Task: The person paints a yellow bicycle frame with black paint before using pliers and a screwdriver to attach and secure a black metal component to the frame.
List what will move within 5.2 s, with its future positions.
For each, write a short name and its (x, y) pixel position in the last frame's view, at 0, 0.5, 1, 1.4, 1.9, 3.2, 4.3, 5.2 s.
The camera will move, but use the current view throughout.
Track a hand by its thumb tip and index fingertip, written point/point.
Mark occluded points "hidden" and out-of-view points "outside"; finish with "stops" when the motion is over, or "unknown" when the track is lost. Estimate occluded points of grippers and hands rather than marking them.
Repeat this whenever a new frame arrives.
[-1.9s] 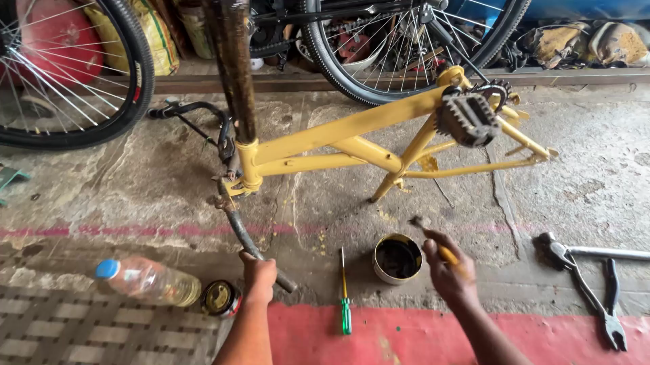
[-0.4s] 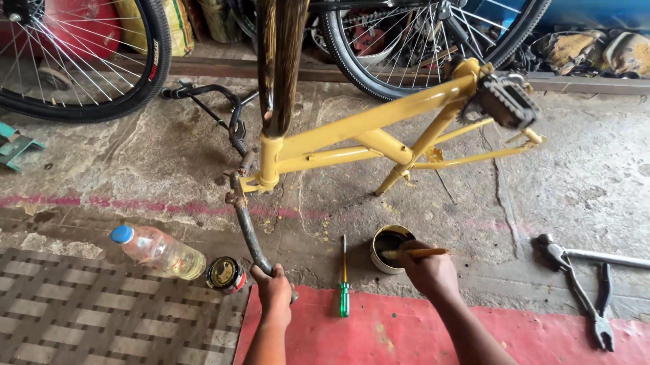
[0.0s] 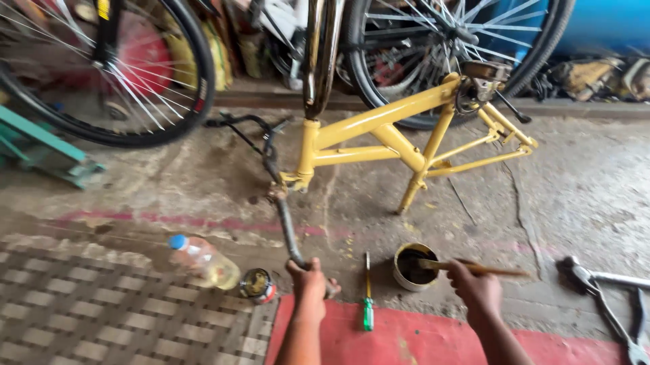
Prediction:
yellow bicycle frame with handlebar and fork: (374, 130) (365, 117) (357, 117) (358, 122) stops
paintbrush with orange handle: (469, 269) (467, 268) (434, 251) (390, 224) (339, 212) (328, 190) (352, 203) (333, 215)
left hand: (316, 259)/(304, 259) (316, 233)/(302, 231) (316, 236)/(301, 237) (318, 252)/(302, 251) (311, 250)/(303, 255) (313, 255)/(313, 263) stops
right hand: (455, 263)/(454, 263) (486, 265)/(475, 270) (462, 250)/(452, 252) (381, 217)/(373, 211) (319, 204)/(321, 197) (307, 186)/(313, 181) (333, 195)/(336, 191) (315, 206)/(320, 199)

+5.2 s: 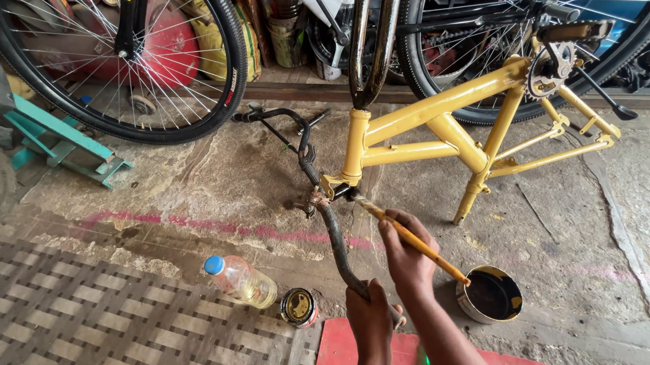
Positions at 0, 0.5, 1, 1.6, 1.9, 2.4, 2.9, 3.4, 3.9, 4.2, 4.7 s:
paintbrush with orange handle: (408, 236) (422, 237) (424, 230) (403, 237) (419, 234) (426, 222) (391, 234) (400, 219) (419, 202) (355, 198) (339, 165)
left hand: (377, 279)/(376, 287) (379, 280)/(378, 290) (379, 280)/(377, 289) (379, 280)/(377, 288) (381, 279)/(379, 287) (381, 278)/(380, 289) (377, 280)/(373, 288) (382, 280)/(384, 292) (381, 283)/(382, 292) (388, 288)/(389, 297) (389, 289)/(387, 299)
right hand: (384, 224)/(389, 215) (397, 224)/(400, 214) (399, 217)/(403, 208) (377, 223)/(382, 211) (389, 219)/(395, 207) (401, 210)/(405, 200) (368, 219)/(375, 205) (373, 215)/(376, 205) (385, 204)/(385, 195) (336, 200)/(341, 201) (312, 187)/(324, 189)

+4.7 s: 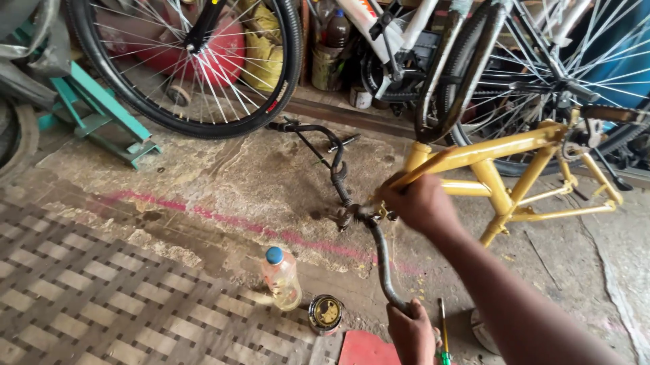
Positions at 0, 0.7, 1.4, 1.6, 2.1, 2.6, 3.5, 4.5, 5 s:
paintbrush with orange handle: (408, 178) (384, 169) (401, 174) (391, 182) (366, 179) (364, 175) (365, 178) (397, 192) (443, 233)
right hand: (381, 193)/(387, 197) (366, 189)/(369, 184) (376, 195)/(380, 192) (373, 203)/(375, 196) (363, 189)/(367, 193) (363, 186)/(369, 190) (358, 195)/(357, 189) (382, 205)/(382, 200) (425, 226)/(419, 224)

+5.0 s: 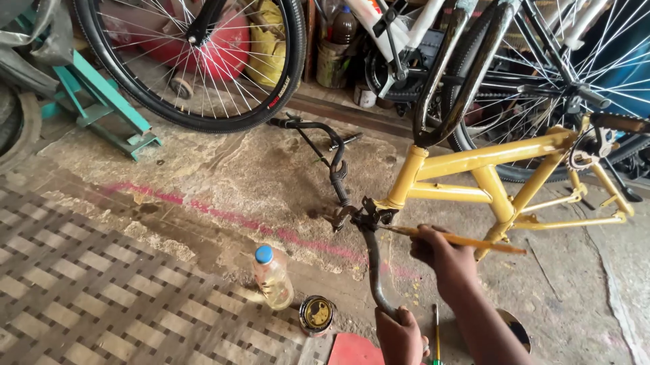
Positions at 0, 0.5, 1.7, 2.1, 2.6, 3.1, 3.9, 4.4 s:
yellow bicycle frame with handlebar and fork: (478, 164) (477, 168) (483, 170) (480, 169) (482, 177) (476, 181) (475, 176) (481, 175)
paintbrush with orange handle: (447, 238) (447, 236) (444, 247) (421, 226) (368, 156) (332, 171) (446, 250) (410, 241)
left hand: (404, 308)/(400, 313) (400, 310)/(396, 316) (402, 313)/(399, 317) (404, 312)/(402, 314) (400, 319)/(392, 320) (393, 322)/(383, 322) (393, 316)/(387, 316) (390, 317)/(383, 315)
right hand: (428, 230)/(422, 227) (423, 232)/(420, 225) (423, 234)/(418, 240) (389, 227)/(390, 223) (351, 178)/(361, 184) (330, 191)/(339, 191) (415, 241)/(418, 234) (387, 228)/(391, 221)

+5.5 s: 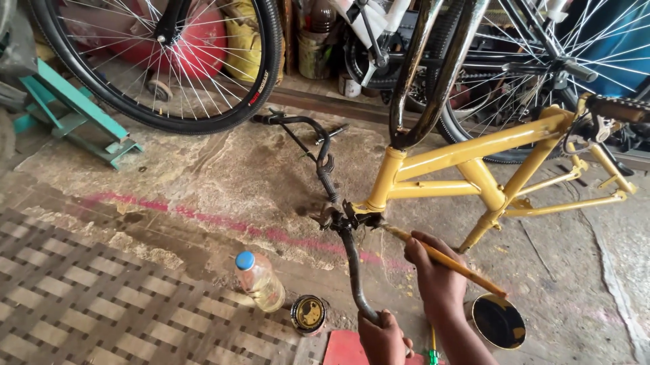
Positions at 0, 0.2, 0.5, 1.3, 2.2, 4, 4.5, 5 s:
yellow bicycle frame with handlebar and fork: (462, 160) (464, 153) (485, 148) outside (640, 220) outside outside (614, 197)
paintbrush with orange handle: (442, 258) (464, 251) (621, 199) outside outside outside outside outside
left hand: (387, 312)/(384, 313) (388, 303)/(383, 305) (391, 290)/(382, 292) (426, 307)/(414, 305) (445, 305)/(430, 305) (453, 295)/(450, 304) (432, 276)/(433, 285) (308, 184)/(314, 199)
right hand: (412, 243)/(414, 235) (437, 237)/(436, 229) (612, 177)/(574, 169) unknown

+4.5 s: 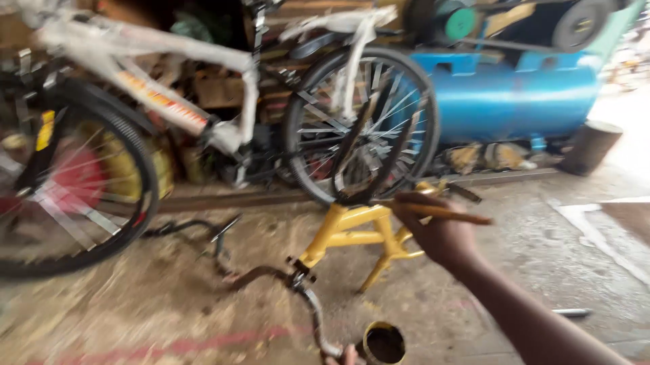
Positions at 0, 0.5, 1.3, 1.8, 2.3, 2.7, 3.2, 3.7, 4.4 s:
yellow bicycle frame with handlebar and fork: (376, 221) (357, 234) (367, 230) (369, 227) (322, 244) (306, 249) stops
paintbrush with orange handle: (432, 211) (421, 241) (419, 345) (448, 310) (350, 255) (282, 251) (277, 250) (263, 246) (253, 263)
left hand: (324, 326)/(332, 333) (198, 286)/(212, 297) (217, 300)/(217, 296) (221, 307)/(215, 317) (198, 314)/(199, 323) (202, 318)/(200, 325) (207, 317)/(207, 325) stops
right hand: (399, 207)/(400, 196) (389, 251)/(390, 239) (406, 346)/(410, 343) (442, 301)/(437, 305) (320, 263)/(324, 258) (276, 265)/(284, 259) (273, 270)/(284, 263) (255, 268)/(270, 259) (256, 278)/(264, 273)

